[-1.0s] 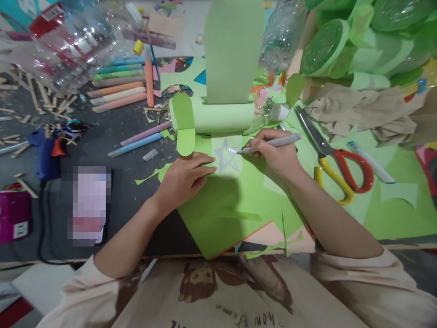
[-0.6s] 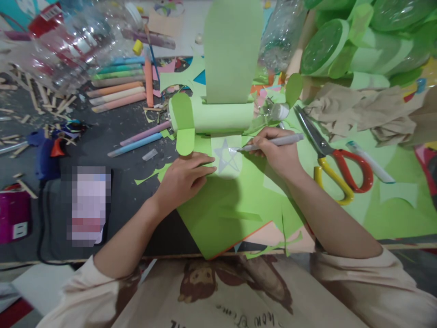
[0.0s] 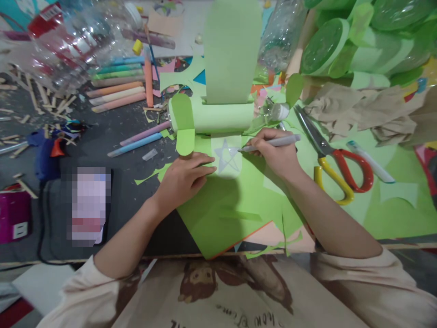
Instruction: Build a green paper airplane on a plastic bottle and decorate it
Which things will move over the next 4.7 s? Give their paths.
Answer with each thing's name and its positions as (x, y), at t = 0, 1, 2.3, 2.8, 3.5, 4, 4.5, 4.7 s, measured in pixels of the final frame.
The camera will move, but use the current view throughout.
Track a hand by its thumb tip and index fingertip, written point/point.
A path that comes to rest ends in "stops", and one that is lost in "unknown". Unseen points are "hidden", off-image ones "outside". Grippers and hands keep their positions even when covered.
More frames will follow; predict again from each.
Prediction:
grey marker pen: (270, 143) (262, 151) (260, 148) (260, 148) (268, 147) (264, 151) (265, 149) (263, 151)
right hand: (252, 143)/(250, 150) (238, 152)/(233, 152) (235, 154)/(246, 161) (236, 152)/(247, 160) (238, 149)/(250, 151) (237, 154)/(252, 158) (237, 152)/(251, 156) (238, 157)/(252, 160)

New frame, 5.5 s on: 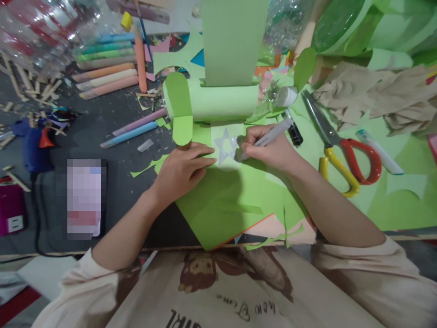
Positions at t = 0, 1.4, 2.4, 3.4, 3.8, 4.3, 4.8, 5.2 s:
grey marker pen: (266, 139) (261, 150) (258, 140) (259, 140) (269, 136) stops
right hand: (241, 149)/(257, 150) (232, 149)/(247, 156) (233, 139)/(238, 143) (235, 138)/(241, 144) (242, 133)/(250, 142) (242, 137)/(247, 143) (241, 136)/(247, 144) (245, 141)/(248, 147)

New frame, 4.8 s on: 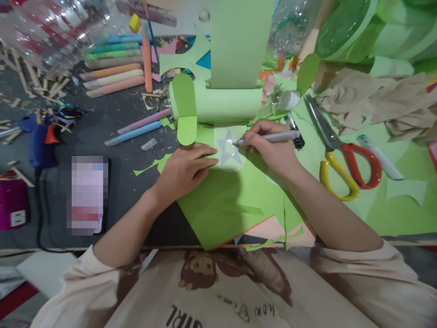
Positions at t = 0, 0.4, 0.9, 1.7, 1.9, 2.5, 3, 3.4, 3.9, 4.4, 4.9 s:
grey marker pen: (267, 138) (269, 140) (268, 144) (258, 146) (259, 146) (260, 144) (261, 144) (261, 142) stops
right hand: (244, 137)/(250, 146) (248, 142)/(250, 148) (243, 145)/(248, 152) (234, 146)/(239, 152) (234, 145)/(239, 152) (235, 143)/(240, 149) (236, 144)/(241, 151) (237, 143)/(241, 149) (238, 143)/(242, 148) (237, 138)/(240, 144) (238, 139)/(241, 144)

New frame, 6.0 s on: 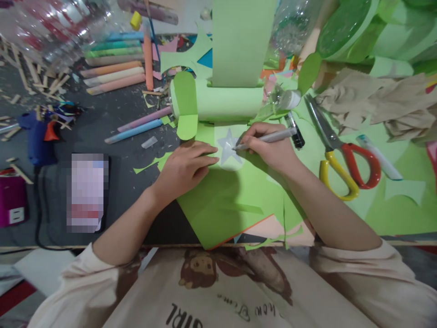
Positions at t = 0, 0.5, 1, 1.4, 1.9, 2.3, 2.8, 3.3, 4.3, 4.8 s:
grey marker pen: (265, 139) (264, 142) (263, 139) (263, 138) (265, 138) (266, 138) (263, 141) (269, 137) (262, 148) (270, 145)

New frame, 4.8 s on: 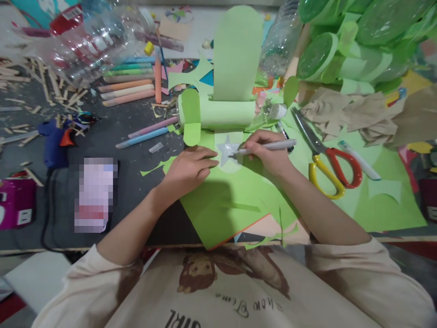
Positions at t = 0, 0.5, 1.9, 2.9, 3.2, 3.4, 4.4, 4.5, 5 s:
grey marker pen: (264, 149) (285, 106) (222, 173) (271, 155) (272, 157) (269, 159) (270, 153) (269, 153) (255, 155)
green paper and plastic bottle airplane: (229, 113) (229, 113) (213, 110) (216, 117) (221, 120) stops
left hand: (204, 164)/(216, 167) (201, 163)/(215, 163) (200, 143)/(187, 123) (185, 134)/(167, 105) (187, 131)/(184, 109) (184, 132)/(170, 102) (218, 169)/(216, 141) (218, 169)/(216, 143) (220, 173)/(216, 143)
right hand: (241, 145)/(244, 152) (253, 124)/(259, 99) (204, 186)/(195, 163) (270, 154)/(241, 141) (269, 157)/(238, 150) (263, 161)/(235, 153) (265, 151)/(239, 135) (265, 150)/(237, 139) (241, 152)/(235, 159)

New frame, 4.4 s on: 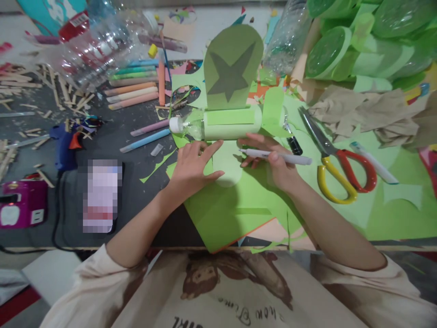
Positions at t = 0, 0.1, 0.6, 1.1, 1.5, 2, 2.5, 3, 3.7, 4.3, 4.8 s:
grey marker pen: (275, 156) (274, 155) (260, 157) (241, 162) (242, 162) (252, 161) (264, 161) (268, 160) (272, 161) (274, 160) (270, 164)
right hand: (270, 154)/(243, 136) (270, 153)/(241, 140) (245, 154)/(239, 161) (224, 162)/(226, 164) (226, 162)/(228, 165) (236, 160)/(240, 164) (244, 158)/(248, 162) (249, 158)/(252, 166) (249, 158)/(249, 159) (252, 156)/(253, 159) (249, 161)/(249, 165)

